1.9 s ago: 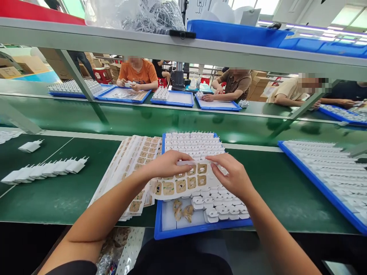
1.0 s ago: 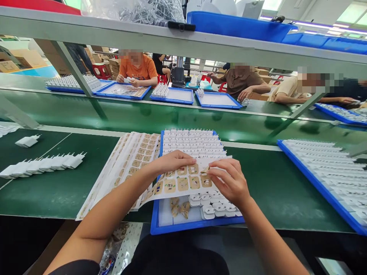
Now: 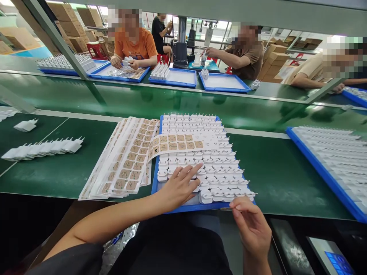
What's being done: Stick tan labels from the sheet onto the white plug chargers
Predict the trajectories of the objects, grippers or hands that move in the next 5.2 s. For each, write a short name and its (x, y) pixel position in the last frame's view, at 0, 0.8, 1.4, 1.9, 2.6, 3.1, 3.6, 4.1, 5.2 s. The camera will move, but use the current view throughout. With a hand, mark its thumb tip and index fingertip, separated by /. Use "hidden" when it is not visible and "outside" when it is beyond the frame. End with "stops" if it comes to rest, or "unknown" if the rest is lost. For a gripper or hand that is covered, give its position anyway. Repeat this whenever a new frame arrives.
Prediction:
white plug charger: (185, 191) (175, 200) (174, 198) (174, 199) (175, 199) (174, 198) (172, 198) stops
tan label: hidden (176, 220) (181, 201) (179, 200) (178, 201) (176, 200) (174, 202) (176, 203) hidden
left hand: (193, 192)/(198, 183) (172, 210)/(173, 188) (176, 209)/(177, 189) (177, 209)/(178, 189) (178, 208)/(178, 189) (177, 206)/(176, 191) (176, 204)/(169, 198) (177, 203)/(172, 202) (174, 204)/(168, 192)
right hand: (235, 209)/(235, 209) (185, 213)/(186, 214) (188, 194)/(189, 194) (186, 193)/(187, 194) (183, 193)/(185, 194) (179, 194)/(182, 188) (180, 195)/(173, 190) (178, 195)/(175, 194) (179, 204)/(174, 208)

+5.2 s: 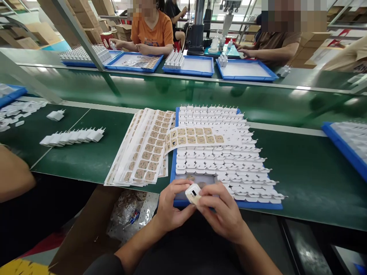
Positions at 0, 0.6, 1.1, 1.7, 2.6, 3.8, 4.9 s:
white plug charger: (193, 193) (115, 159) (95, 160) stops
white plug charger: (181, 169) (181, 169) (181, 169) (181, 169) (181, 169) (179, 168) (197, 188)
tan label: hidden hidden hidden hidden (208, 130) (228, 210) (199, 212)
left hand: (195, 200)/(191, 188) (116, 165)/(108, 157) (106, 159)/(92, 152) (197, 131)/(197, 124) (213, 135)/(203, 134) (182, 176)/(186, 166) (197, 199)/(195, 182)
right hand: (203, 202)/(198, 205) (204, 184)/(201, 177) (211, 173)/(207, 168) (214, 149)/(208, 142) (218, 135)/(213, 133) (239, 211)/(237, 215) (206, 206)/(208, 209)

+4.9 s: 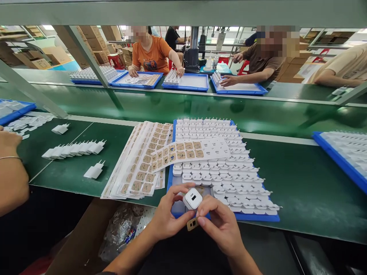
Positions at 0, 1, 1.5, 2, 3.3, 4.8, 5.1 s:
tan label: (193, 224) (197, 205) (195, 204) (194, 203) (195, 204) (193, 208) (193, 208)
left hand: (192, 211)/(189, 193) (196, 210)/(194, 194) (195, 208)/(194, 193) (194, 206)/(193, 194) (195, 203)/(190, 203) (193, 209)/(188, 203) (190, 208)/(188, 206)
right hand: (199, 217)/(201, 220) (204, 199)/(205, 200) (201, 198)/(202, 198) (199, 195)/(201, 198) (197, 196)/(196, 195) (201, 203)/(197, 199) (202, 204)/(199, 205)

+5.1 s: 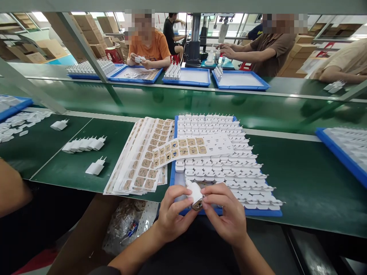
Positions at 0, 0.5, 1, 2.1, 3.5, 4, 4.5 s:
white plug charger: (195, 194) (195, 196) (198, 196) (199, 197) (177, 188) (108, 171) (98, 166)
tan label: (198, 204) (199, 207) (201, 209) (203, 206) (202, 189) hidden hidden
left hand: (195, 204)/(193, 202) (194, 206)/(194, 209) (197, 207)/(197, 208) (201, 205)/(199, 203) (176, 195)/(172, 177) (115, 176)/(106, 172) (102, 172)/(92, 169)
right hand: (207, 200)/(204, 201) (207, 206)/(204, 208) (209, 208)/(205, 209) (207, 196)/(203, 195) (210, 188)/(204, 185) (214, 193)/(205, 186) (215, 194)/(208, 188)

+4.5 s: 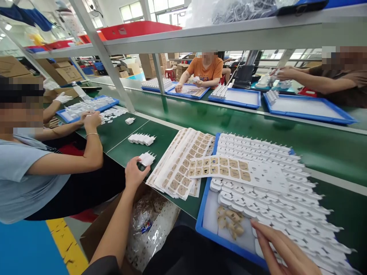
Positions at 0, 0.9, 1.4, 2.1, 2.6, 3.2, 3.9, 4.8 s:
white sheet of tan labels: (231, 170) (232, 170) (232, 172) (234, 177) (235, 179) (240, 175) (245, 173) (245, 173)
white plug charger: (225, 199) (225, 199) (225, 199) (225, 199) (225, 199) (225, 199) (225, 196) (229, 220)
tan label: hidden hidden hidden hidden (255, 175) (265, 173) hidden (238, 250)
left hand: (147, 166)/(141, 160) (236, 167)/(239, 157) (244, 159)/(240, 163) (251, 169)/(243, 172) (251, 178)/(247, 176) (242, 166)/(245, 158) (250, 203)/(253, 188) (234, 224)/(230, 200)
right hand: (260, 237)/(251, 224) (248, 165)/(243, 160) (250, 162)/(244, 160) (256, 172)/(249, 174) (251, 173)/(256, 176) (268, 172)/(268, 169) (283, 208)/(282, 206) (249, 248)/(246, 247)

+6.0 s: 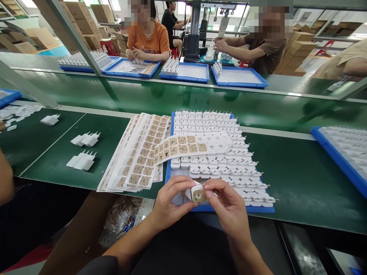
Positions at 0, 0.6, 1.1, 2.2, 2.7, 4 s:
white plug charger: (194, 192) (194, 193) (193, 193) (192, 191) (191, 191) (187, 187)
tan label: (199, 196) (197, 195) (196, 195) (195, 196) (195, 199) (196, 218)
left hand: (197, 201)/(196, 185) (196, 201)/(196, 186) (195, 199)/(195, 185) (195, 197)/(191, 193) (193, 198)/(192, 200) (187, 193)/(182, 181)
right hand: (208, 190)/(205, 191) (205, 190)/(203, 191) (203, 188)/(202, 191) (199, 188)/(193, 186) (197, 193)/(194, 190) (205, 206)/(201, 209)

